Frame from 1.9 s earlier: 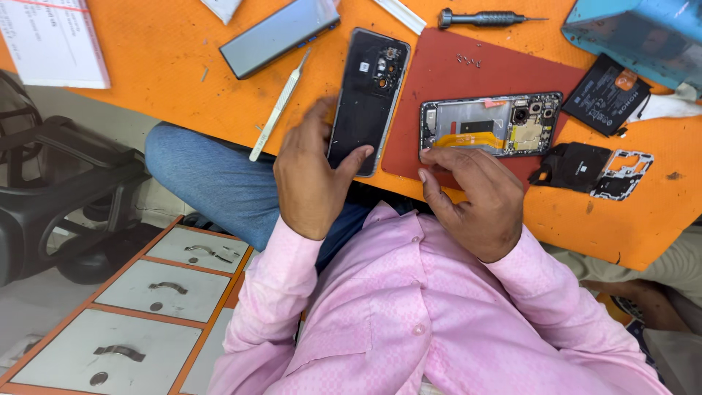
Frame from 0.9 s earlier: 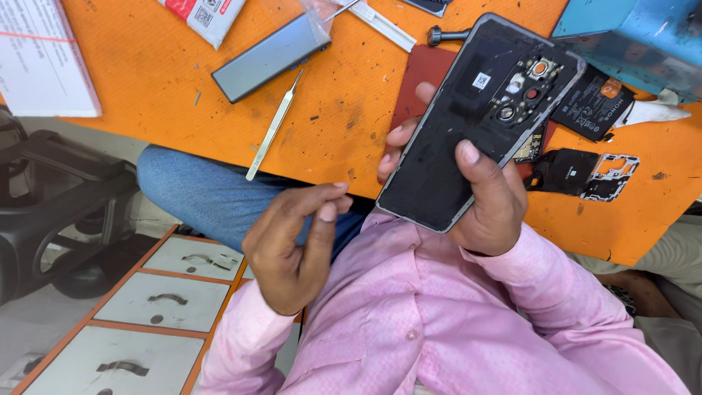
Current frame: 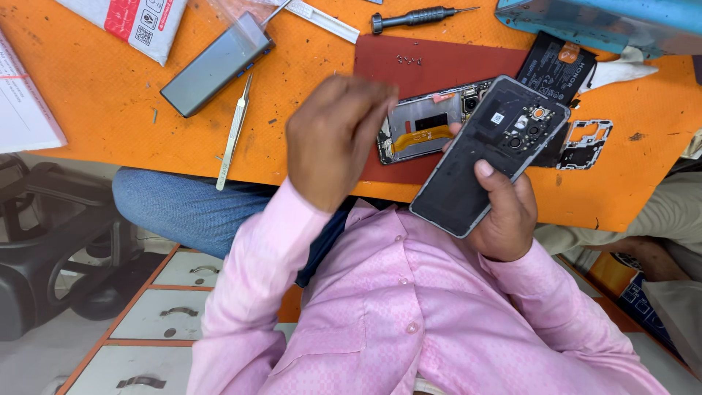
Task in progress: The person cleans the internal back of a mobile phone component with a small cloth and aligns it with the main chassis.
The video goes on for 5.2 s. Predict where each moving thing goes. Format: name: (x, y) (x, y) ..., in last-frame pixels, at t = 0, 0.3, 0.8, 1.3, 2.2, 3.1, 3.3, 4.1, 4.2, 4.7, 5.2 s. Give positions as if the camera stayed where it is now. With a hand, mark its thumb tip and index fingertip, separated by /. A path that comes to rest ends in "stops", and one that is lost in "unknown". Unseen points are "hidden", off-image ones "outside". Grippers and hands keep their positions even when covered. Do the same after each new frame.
black phone back cover: (490, 156) (503, 153) (491, 138) (492, 115) (488, 130) (487, 113) (505, 104) (466, 109) (469, 107) (475, 135) (498, 174)
left hand: (386, 103)/(387, 93) (402, 65)/(410, 53) (430, 127)/(440, 70) (424, 284)/(400, 193) (480, 331)/(475, 201) (476, 321)/(483, 198) (470, 301)/(475, 218) (410, 250)/(418, 202) (369, 209)/(331, 133) (267, 95)/(258, 68) (355, 96)/(354, 79)
right hand: (483, 164)/(465, 127) (494, 165)/(473, 122) (477, 169)/(467, 109) (482, 148)/(448, 64) (603, 113)/(434, 79) (600, 96)/(425, 66) (640, 92)/(450, 53) (558, 77)/(425, 64) (568, 75)/(440, 59) (554, 105)/(450, 82) (571, 151)/(480, 121)

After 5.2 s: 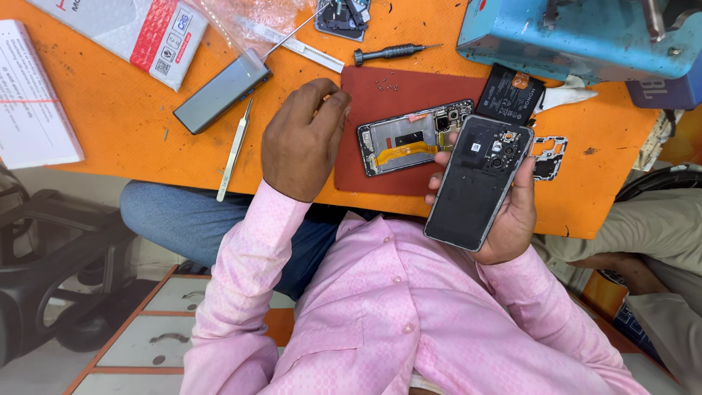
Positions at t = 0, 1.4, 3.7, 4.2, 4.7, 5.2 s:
black phone back cover: (478, 182) (517, 218) (454, 174) (459, 162) (461, 157) (471, 151)
small white cloth: (566, 95) (489, 65) hidden hidden hidden (405, 199)
left hand: (347, 112)/(345, 97) (478, 98)/(506, 73) unknown
right hand: (540, 160)/(460, 136) (579, 200)/(501, 179) (510, 143)/(429, 130) (522, 136)/(435, 115) (507, 139)/(439, 107) (509, 141)/(442, 93)

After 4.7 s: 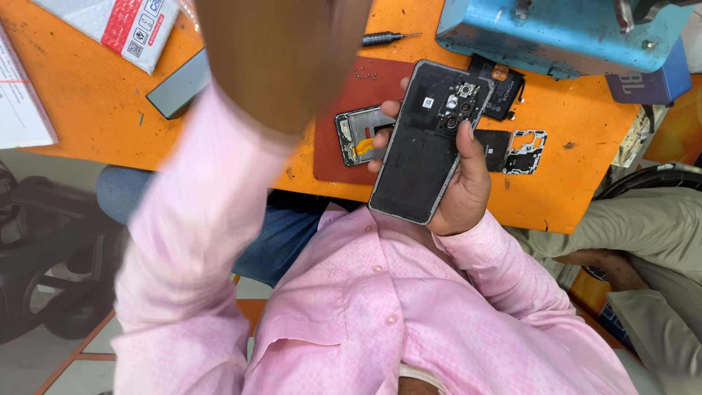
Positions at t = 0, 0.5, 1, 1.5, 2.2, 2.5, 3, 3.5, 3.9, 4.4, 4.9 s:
black phone back cover: (430, 142) (436, 132) (435, 122) (462, 111) (453, 114) (454, 111) (431, 120) (413, 138) (411, 139) (433, 137) (415, 132)
small white cloth: hidden (371, 184) (379, 148) (350, 175) (387, 207) (376, 212) (438, 188) (427, 185) (447, 171) (411, 180) (445, 167)
left hand: (339, 59)/(349, 37) (373, 199)/(378, 176) (358, 180)/(362, 150) (351, 209)/(355, 191) (377, 234)/(386, 210) (367, 244)/(377, 216) (415, 213)/(425, 186) (409, 214)/(427, 191) (413, 210)/(434, 184) (393, 206)/(409, 178) (417, 210)/(431, 179)
right hand: (473, 122)/(410, 91) (470, 121)/(409, 75) (453, 141)/(396, 91) (506, 105)/(428, 68) (536, 107)/(414, 69) (545, 100)/(414, 67) (516, 119)/(390, 88) (484, 126)/(360, 118) (481, 133)/(359, 123) (503, 128)/(404, 95) (492, 124)/(367, 114)

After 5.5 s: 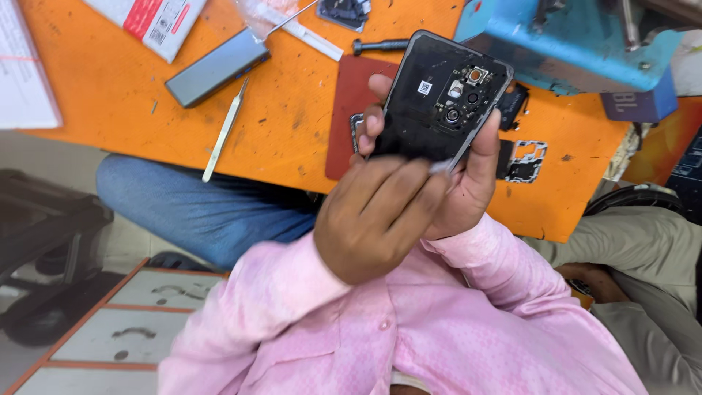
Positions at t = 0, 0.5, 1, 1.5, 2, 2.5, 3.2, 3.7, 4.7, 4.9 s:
black phone back cover: (439, 121) (434, 119) (426, 123) (416, 164) (424, 178) (436, 165) (453, 149) (441, 143) (385, 125) (383, 120)
small white cloth: (441, 168) (425, 189) (448, 147) (393, 111) (397, 136) (425, 131) (409, 151) (379, 183) (326, 174) (330, 177)
left hand: (426, 198)/(440, 172) (421, 208)/(438, 184) (417, 199)/(436, 166) (375, 145)/(387, 111) (383, 129)/(393, 106) (407, 164)/(427, 115) (394, 161)/(407, 123) (370, 186)/(380, 159) (364, 164)/(345, 156) (367, 165)/(345, 157)
right hand: (511, 110)/(390, 96) (497, 111)/(379, 101) (496, 116)/(376, 102) (481, 147)/(403, 116) (481, 174)/(408, 129) (419, 205)/(410, 156) (425, 194)/(422, 100) (422, 187)/(409, 91) (395, 154)/(434, 112) (384, 146)/(399, 118)

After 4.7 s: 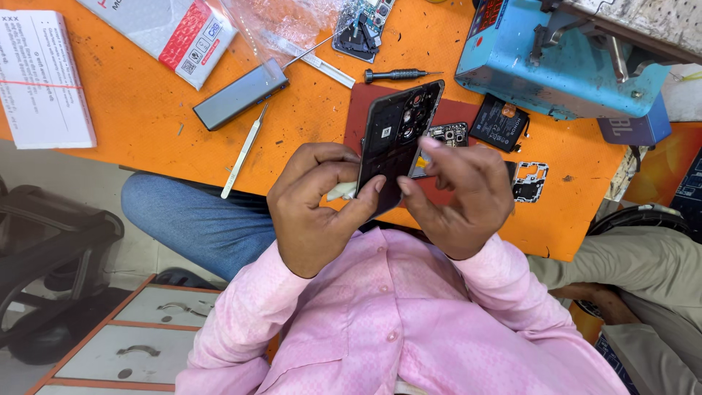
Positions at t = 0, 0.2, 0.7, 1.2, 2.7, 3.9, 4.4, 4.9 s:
black phone back cover: (395, 148) (394, 144) (391, 143) (376, 143) (461, 172) (489, 173) (489, 169) (481, 166)
small white cloth: (341, 192) (344, 195) (343, 195) (329, 190) (402, 11) hidden hidden hidden
small piece of dark tape: hidden hidden (390, 158) (392, 175) (430, 57) stops
left hand: (376, 183)/(359, 176) (378, 184)/(359, 177) (375, 184)/(356, 179) (363, 177)/(343, 176) (401, 56)/(396, 37) unknown
right hand: (404, 174)/(440, 138) (393, 167)/(408, 142) (392, 161)/(407, 154) (402, 177)/(418, 174) (460, 188)/(459, 156) (514, 185)/(458, 147) (553, 163)/(462, 133) (539, 162)/(453, 141)

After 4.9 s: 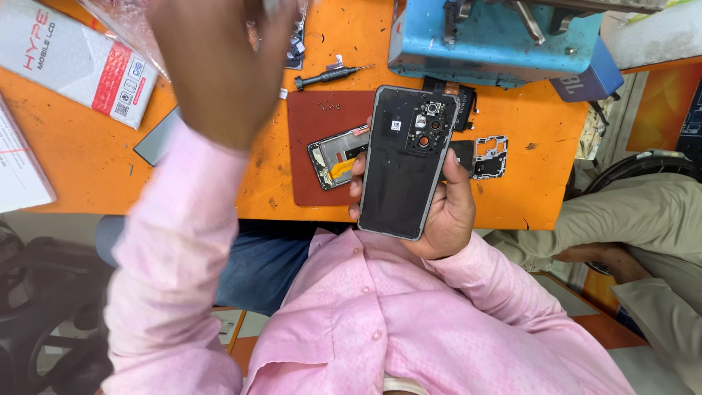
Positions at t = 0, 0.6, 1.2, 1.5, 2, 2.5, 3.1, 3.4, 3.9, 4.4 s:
black phone back cover: (407, 162) (396, 152) (376, 166) (383, 155) (392, 121) (410, 140) (383, 194) (380, 194) (372, 207) (366, 214)
small white cloth: hidden (427, 171) (410, 181) (409, 206) (408, 212) (358, 193) (360, 157) (344, 159) (340, 176) (341, 160)
right hand: (458, 150)/(377, 141) (439, 169)/(389, 173) (446, 166)/(376, 166) (462, 156)/(357, 151) (469, 117)/(359, 109) (476, 136)/(370, 112) (440, 189)/(356, 161) (429, 190)/(359, 164) (409, 200)/(356, 189) (401, 209)/(350, 196)

